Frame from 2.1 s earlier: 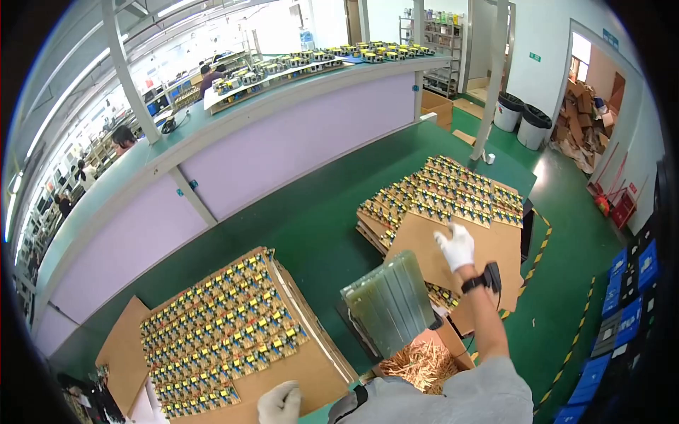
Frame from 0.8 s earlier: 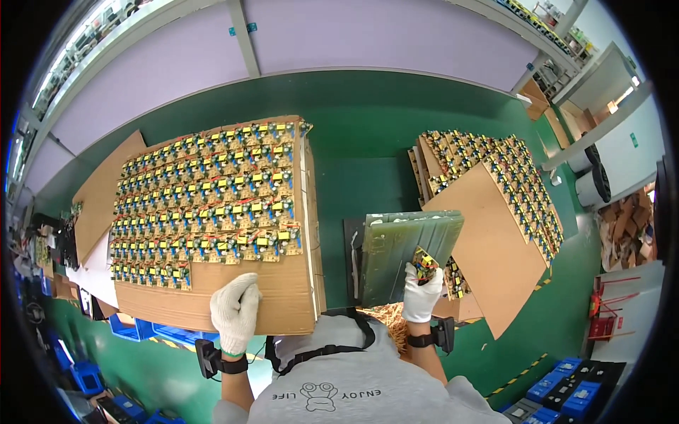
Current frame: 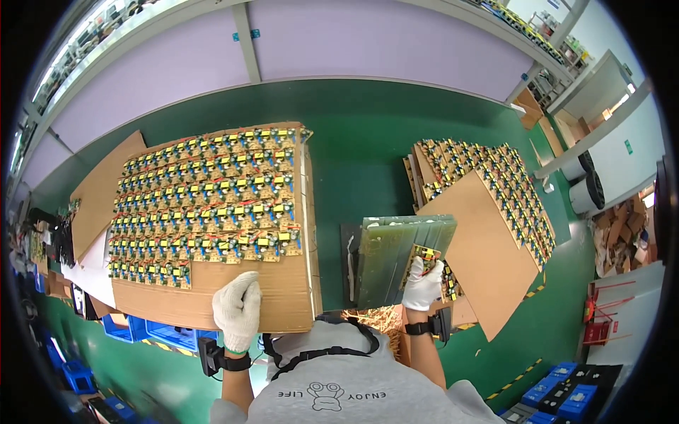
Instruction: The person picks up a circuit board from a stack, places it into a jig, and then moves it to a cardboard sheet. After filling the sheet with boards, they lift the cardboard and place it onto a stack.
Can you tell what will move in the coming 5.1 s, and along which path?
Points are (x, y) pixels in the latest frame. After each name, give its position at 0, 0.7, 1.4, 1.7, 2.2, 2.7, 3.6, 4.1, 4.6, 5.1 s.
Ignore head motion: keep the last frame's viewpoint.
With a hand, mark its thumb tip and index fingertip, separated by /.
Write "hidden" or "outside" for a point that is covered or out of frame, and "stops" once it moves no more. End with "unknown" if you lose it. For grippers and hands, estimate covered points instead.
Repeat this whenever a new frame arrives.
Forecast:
strip of yellow circuit boards: (422, 263) (421, 260) (416, 255) (434, 268) (258, 290) (172, 279) (173, 319) (188, 323) (177, 315) (163, 308)
left hand: (248, 287)/(249, 277) (280, 277)/(276, 267) (322, 270)/(319, 261) (321, 272)/(320, 259) (272, 295)/(275, 274) (149, 281)/(156, 263) (184, 329)/(178, 305) (197, 336)/(193, 308) (192, 322)/(164, 271) (183, 315)/(167, 297)
right hand: (417, 256)/(429, 260) (414, 251)/(428, 256) (417, 248)/(419, 258) (423, 269)/(436, 261) (263, 318)/(271, 250) (213, 251)/(208, 263) (234, 285)/(251, 271) (220, 295)/(226, 264) (187, 285)/(198, 293) (235, 273)/(237, 285)

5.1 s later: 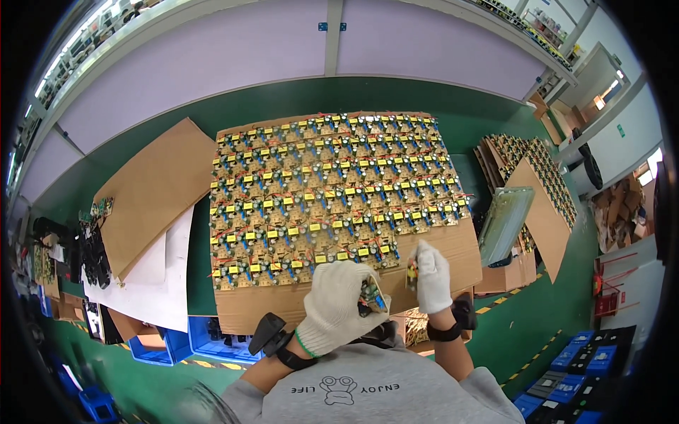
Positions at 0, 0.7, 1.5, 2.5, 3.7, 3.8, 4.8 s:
strip of yellow circuit boards: (371, 297) (378, 291) (417, 297) (427, 254) (414, 246) (414, 246) hidden
left hand: (383, 299)/(375, 281) (378, 306)/(370, 264) (419, 297)/(414, 245) (421, 271)/(417, 249) (407, 269)/(405, 245) (407, 269)/(403, 245) (448, 255)/(435, 231)
right hand: (419, 243)/(409, 259) (404, 265)/(415, 233) (460, 257)/(444, 269) (437, 271)/(440, 238) (449, 249)/(457, 222) (464, 236)/(474, 213) (537, 203)/(548, 189)

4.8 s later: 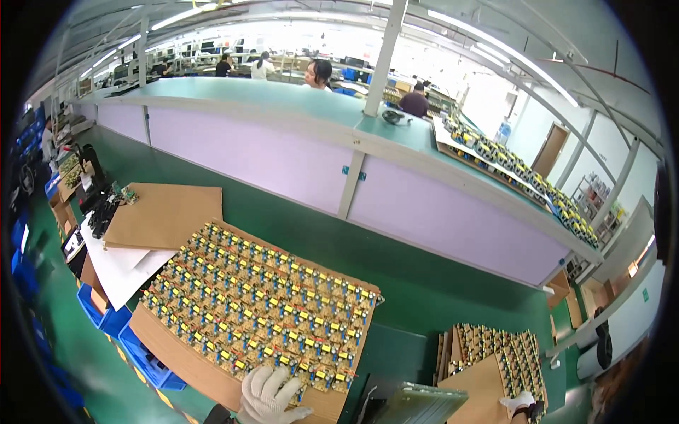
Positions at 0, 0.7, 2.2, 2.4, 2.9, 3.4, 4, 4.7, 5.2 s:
strip of yellow circuit boards: (516, 403) hidden (433, 416) (433, 417) (434, 419) (431, 417) (333, 407) (335, 405) outside
left hand: (309, 408)/(296, 380) (306, 405)/(297, 379) (334, 421)/(338, 401) (334, 422)/(337, 401) (333, 423)/(340, 404) (336, 421)/(342, 402) (332, 407)/(333, 383) (325, 410)/(320, 383) outside/(299, 419)
right hand: (501, 403)/(524, 390) (498, 373)/(503, 377) (420, 413)/(431, 417) (422, 414)/(428, 418) (431, 412)/(434, 416) (432, 412)/(436, 414) outside/(338, 385) (350, 389)/(353, 388) (334, 413)/(330, 419)

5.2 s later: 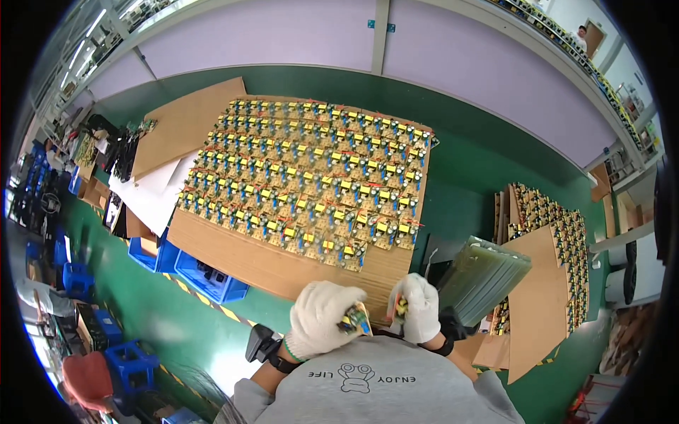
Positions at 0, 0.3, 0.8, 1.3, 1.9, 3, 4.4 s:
strip of yellow circuit boards: (355, 318) (344, 316) (344, 312) (370, 298) (350, 291) (354, 280) (324, 284)
left hand: (364, 316)/(360, 295) (349, 316)/(344, 292) (349, 318)/(347, 287) (365, 297)/(371, 258) (361, 287)/(359, 260) (365, 284)/(361, 247) (345, 283)/(318, 247)
right hand: (399, 283)/(394, 292) (373, 283)/(390, 260) (369, 289)/(385, 260) (362, 288)/(366, 281) (377, 282)/(393, 266) (393, 276)/(407, 246) (451, 133)/(447, 141)

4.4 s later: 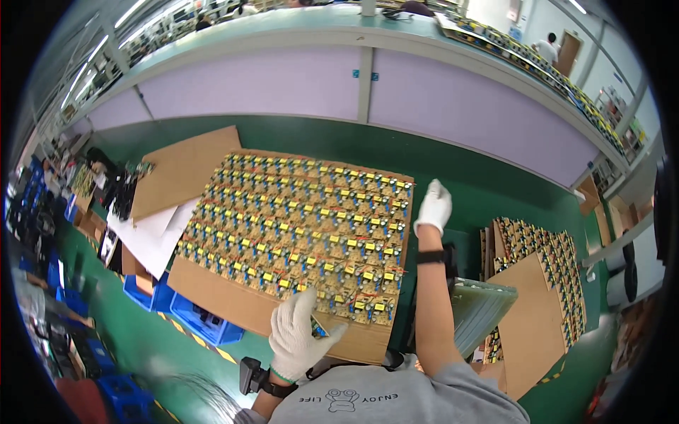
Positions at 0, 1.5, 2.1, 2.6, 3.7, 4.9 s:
strip of yellow circuit boards: (318, 328) (168, 272) (172, 266) (175, 270) (177, 262) (177, 262)
small yellow circuit board: hidden (201, 276) (195, 282) (201, 282) (189, 267) (189, 267)
cardboard sheet filled with rows of circuit boards: (297, 244) (297, 244) (297, 244) (297, 244) (297, 244) (268, 237)
left hand: (338, 326)/(312, 295) (202, 291)/(184, 259) (198, 289)/(187, 257) (199, 287)/(189, 260) (206, 301)/(186, 260) (201, 296)/(186, 250)
right hand: (435, 180)/(433, 187) (211, 284)/(223, 272) (206, 301)/(214, 269) (209, 299)/(213, 285) (202, 295)/(204, 266) (255, 314)/(254, 298)

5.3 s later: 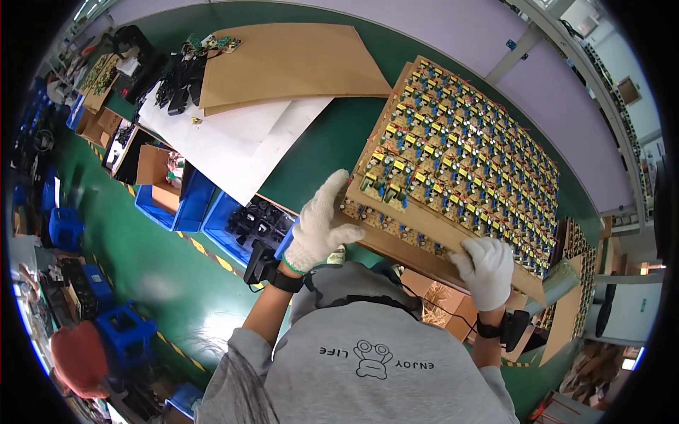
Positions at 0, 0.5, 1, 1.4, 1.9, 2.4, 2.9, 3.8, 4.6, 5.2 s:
cardboard sheet filled with rows of circuit boards: (467, 170) (472, 174) (470, 170) (471, 168) (471, 180) (479, 185) (485, 183) stops
cardboard sheet partly covered with board strips: (569, 302) (569, 302) (569, 302) (569, 302) (569, 302) (569, 302) (573, 298) (576, 301) (540, 338) (553, 331)
left hand: (362, 230)/(338, 173) (341, 197)/(330, 189) (344, 207)/(339, 205) (335, 205)/(336, 195) (322, 201)/(325, 192) (311, 197)/(302, 182) (333, 187)/(313, 173) (410, 169)/(355, 146) (478, 116)/(443, 90) (530, 127)/(506, 96)
right hand: (452, 257)/(466, 245) (537, 268)/(546, 268) (541, 266)/(541, 272) (537, 266)/(542, 272) (533, 266)/(537, 273) (527, 268)/(536, 274) (550, 312)/(543, 306) (559, 313)/(562, 318) (525, 383)/(522, 386) (548, 348)/(548, 362)

